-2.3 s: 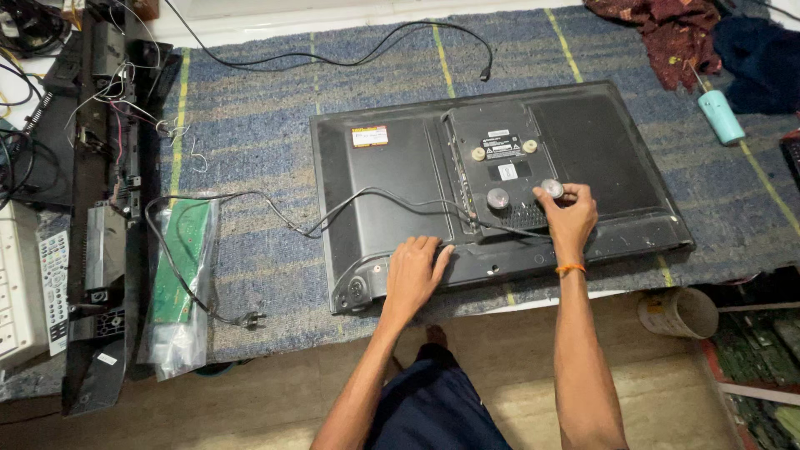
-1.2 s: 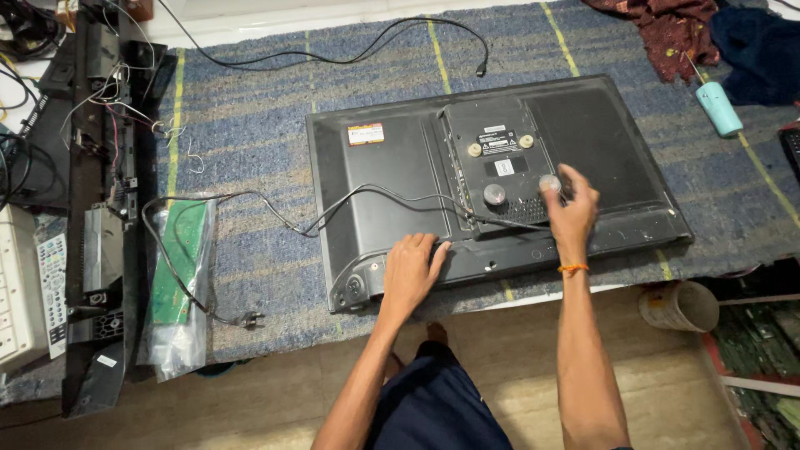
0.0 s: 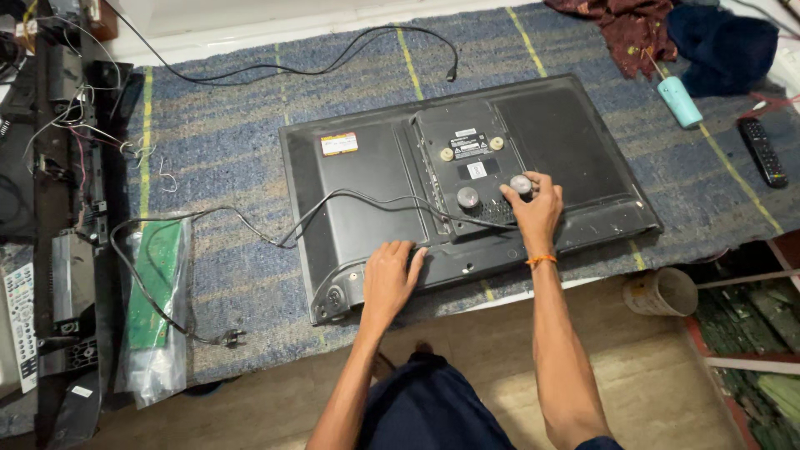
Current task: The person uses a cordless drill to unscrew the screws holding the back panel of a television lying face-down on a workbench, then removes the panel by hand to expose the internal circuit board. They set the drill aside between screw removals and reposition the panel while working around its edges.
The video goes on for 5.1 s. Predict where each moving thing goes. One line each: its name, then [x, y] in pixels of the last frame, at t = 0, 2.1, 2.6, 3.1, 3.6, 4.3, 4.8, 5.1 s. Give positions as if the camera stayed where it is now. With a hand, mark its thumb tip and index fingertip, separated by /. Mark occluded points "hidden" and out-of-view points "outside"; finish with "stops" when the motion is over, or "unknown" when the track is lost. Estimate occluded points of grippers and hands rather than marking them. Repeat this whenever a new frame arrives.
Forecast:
blue and black cordless drill: hidden outside outside outside [146, 373] [555, 244] [550, 176] [539, 145]
left hand: [423, 251]/[412, 248] outside outside outside [128, 369]/[176, 371] [433, 258]/[429, 257] [457, 178]/[438, 157] [450, 173]/[437, 157]

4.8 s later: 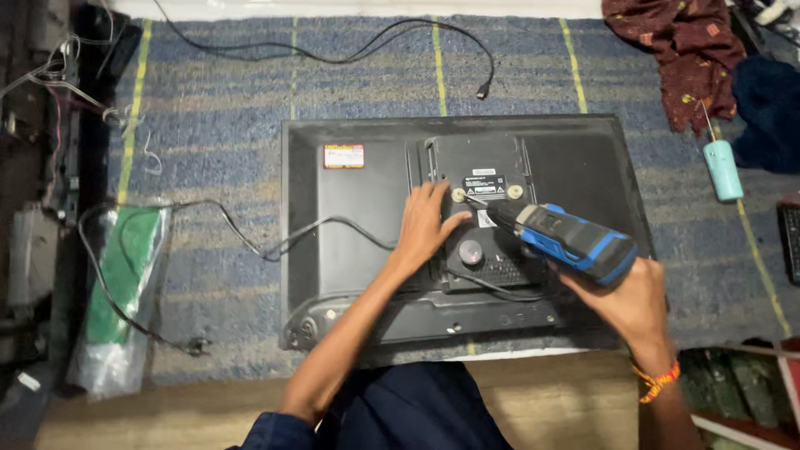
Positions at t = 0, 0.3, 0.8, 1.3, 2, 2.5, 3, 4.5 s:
blue and black cordless drill: [565, 243] [561, 206] [501, 121] [513, 129] [552, 134] [632, 196] [631, 192] [625, 103]
cream plastic spacer with screw: [459, 195] [455, 194] [454, 193] [456, 190] [442, 176] [413, 176] hidden hidden
cream plastic spacer with screw: [514, 191] [514, 191] [514, 191] [514, 191] [514, 191] [514, 191] [514, 191] [489, 165]
left hand: [465, 214]/[448, 186] [458, 201]/[448, 182] [455, 202]/[448, 182] [459, 199]/[453, 181] [440, 176]/[432, 166] [412, 175]/[407, 170] [497, 199]/[483, 185] [491, 170]/[480, 154]
right hand: [561, 272]/[581, 246] [568, 239]/[576, 213] [529, 169]/[536, 143] [537, 179]/[552, 150] [574, 187]/[589, 145] [631, 239]/[640, 209] [625, 241]/[642, 211] [638, 172]/[628, 125]

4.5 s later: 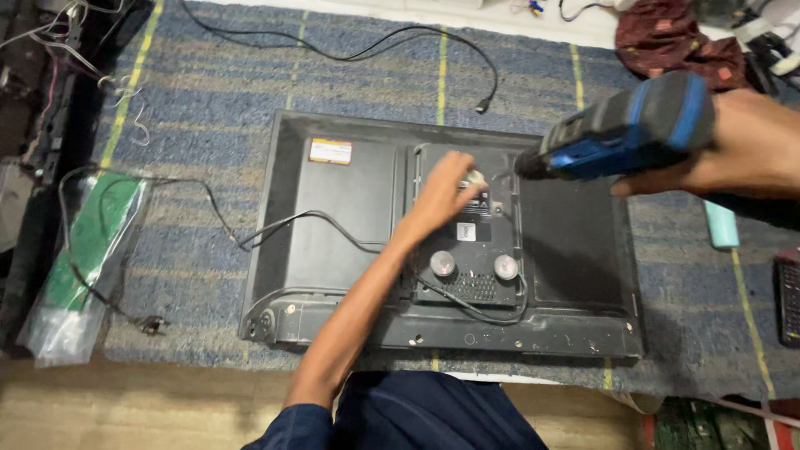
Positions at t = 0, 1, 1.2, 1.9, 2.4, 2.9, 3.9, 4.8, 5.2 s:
blue and black cordless drill: [619, 131] [481, 137] [475, 122] [496, 124] [542, 110] [561, 124] [496, 94] [481, 90] [519, 91]
cream plastic spacer with screw: [476, 179] [187, 251] stops
left hand: [481, 185]/[471, 168] [244, 199]/[228, 187] [361, 181]/[353, 165] [421, 193]/[420, 169] [395, 171]/[399, 167] [440, 170]/[419, 137] [449, 186]/[434, 157] [452, 180]/[437, 151] [441, 154]/[444, 144]
right hand: [625, 204]/[621, 155] [489, 188]/[493, 150] [496, 171]/[515, 147] [506, 181]/[500, 138] [543, 174]/[556, 138] [562, 171]/[577, 129] [504, 144]/[508, 111] [497, 135]/[504, 103] [526, 135]/[539, 102]

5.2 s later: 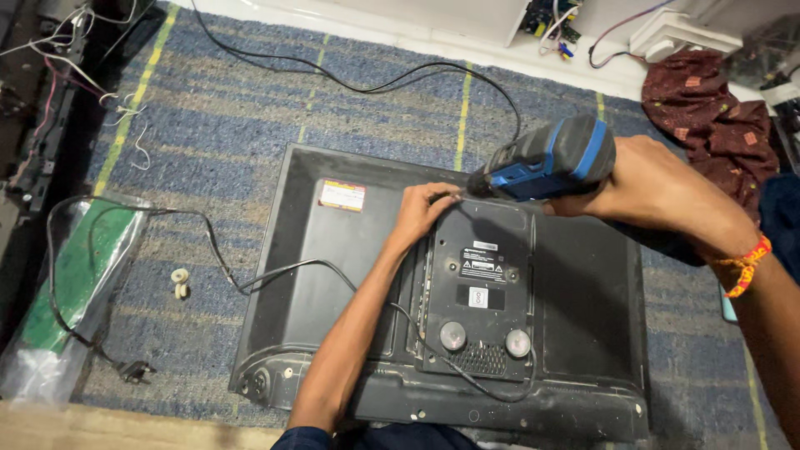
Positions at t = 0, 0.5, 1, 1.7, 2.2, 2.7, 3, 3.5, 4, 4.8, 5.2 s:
blue and black cordless drill: [550, 161] [617, 179] [606, 169] [598, 160] [644, 176] [631, 271] [592, 413] [555, 419] [515, 413] [564, 434] [604, 425]
left hand: [454, 198]/[459, 187] [384, 164]/[401, 157] [383, 165]/[402, 164] [405, 175]/[424, 176] [464, 200]/[475, 199] [383, 202]/[385, 197] [185, 239]/[187, 233] [182, 261]/[174, 248] [387, 317]/[388, 306] [404, 343]/[407, 327] [394, 327]/[406, 320]
right hand: [554, 210]/[569, 174] [598, 227]/[618, 189] [591, 216]/[606, 184] [585, 210]/[607, 192] [639, 237]/[653, 183] [619, 319]/[614, 270] [585, 430]/[564, 350] [565, 415]/[553, 361] [548, 377]/[498, 326] [569, 425]/[528, 346] [599, 429]/[569, 363]

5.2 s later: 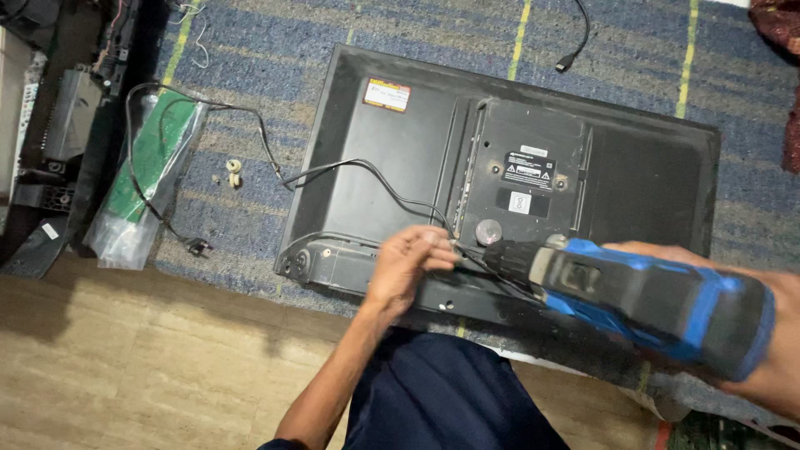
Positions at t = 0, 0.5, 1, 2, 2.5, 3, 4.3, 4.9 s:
blue and black cordless drill: [644, 300] [736, 381] [725, 303] [664, 233] stops
left hand: [429, 232]/[442, 228] [230, 206]/[216, 189] [498, 253]/[494, 215] [485, 255]/[446, 195] [482, 259]/[449, 204] [485, 259]/[453, 203] [483, 241]/[462, 224] [480, 253]/[472, 205]
right hand: [636, 341]/[611, 279] [713, 423]/[725, 366] [688, 323]/[740, 293] [655, 221]/[644, 200] [613, 170]/[620, 136] [662, 163]/[671, 121] [519, 268]/[553, 236] [525, 265]/[551, 235]

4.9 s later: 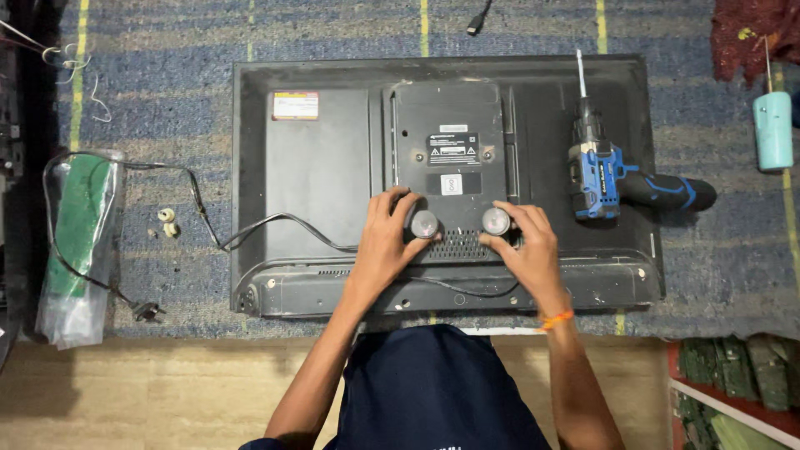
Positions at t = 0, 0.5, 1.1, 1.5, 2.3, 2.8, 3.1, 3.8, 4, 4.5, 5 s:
left hand: [434, 240]/[414, 195] [417, 271]/[375, 232] [416, 267]/[378, 228] [393, 215]/[370, 194] [367, 86]/[384, 84] [363, 94]/[373, 98] [362, 92]/[370, 98] [358, 87]/[378, 88] [368, 81]/[387, 86] [384, 60]/[404, 94] [391, 74]/[407, 105]
right hand: [482, 240]/[500, 205] [585, 115]/[576, 81] [528, 118]/[535, 76] [538, 129]/[530, 91] [547, 110]/[522, 97] [558, 125]/[535, 127] [554, 123]/[528, 122] [549, 105]/[515, 99] [539, 93]/[505, 90] [458, 103]/[461, 89] [462, 121]/[470, 105]

